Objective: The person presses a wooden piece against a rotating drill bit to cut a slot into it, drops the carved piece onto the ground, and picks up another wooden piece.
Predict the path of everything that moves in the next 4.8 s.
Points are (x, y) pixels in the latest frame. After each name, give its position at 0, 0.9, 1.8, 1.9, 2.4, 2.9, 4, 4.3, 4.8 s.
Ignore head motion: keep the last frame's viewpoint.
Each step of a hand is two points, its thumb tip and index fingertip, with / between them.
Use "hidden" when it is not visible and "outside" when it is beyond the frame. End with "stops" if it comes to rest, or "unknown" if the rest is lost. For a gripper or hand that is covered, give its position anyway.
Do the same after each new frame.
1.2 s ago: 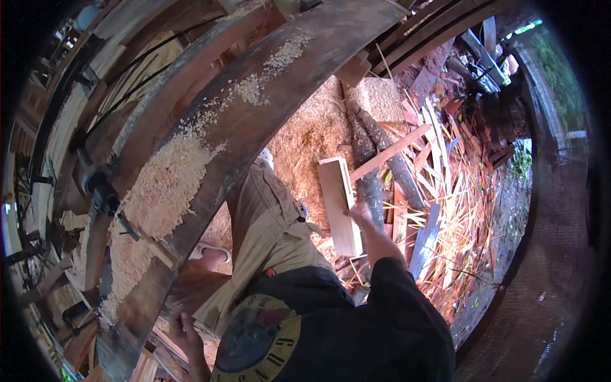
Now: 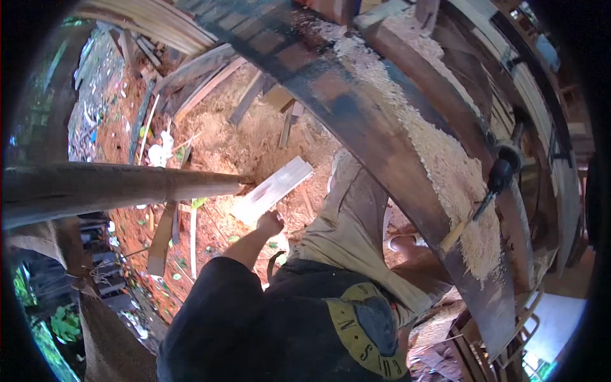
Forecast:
pale wooden block with pencil marks: (273, 189) (275, 183) (278, 181) (279, 179) (292, 164) (277, 221) (327, 330) (423, 277) (429, 233)
left hand: (283, 221)/(277, 217) (246, 208)/(234, 200) (251, 202)/(236, 195) (252, 202)/(238, 194) (290, 174)/(275, 161) (266, 233)/(241, 205) unknown
right hand: (395, 313)/(407, 303) (412, 299)/(425, 289) (422, 297)/(437, 284) (425, 291)/(439, 279) (423, 292)/(438, 277) (421, 300)/(437, 283) (369, 320)/(401, 284) (420, 327)/(463, 301) (434, 297)/(469, 277)

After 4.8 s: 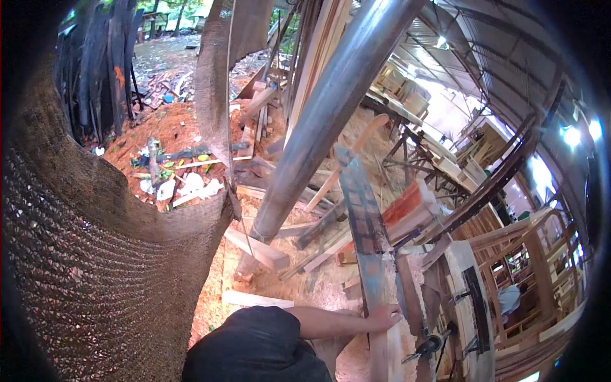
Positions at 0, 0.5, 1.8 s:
pale wooden block with pencil marks: (386, 350) (385, 352) (395, 369)
right hand: outside/(400, 381) outside outside

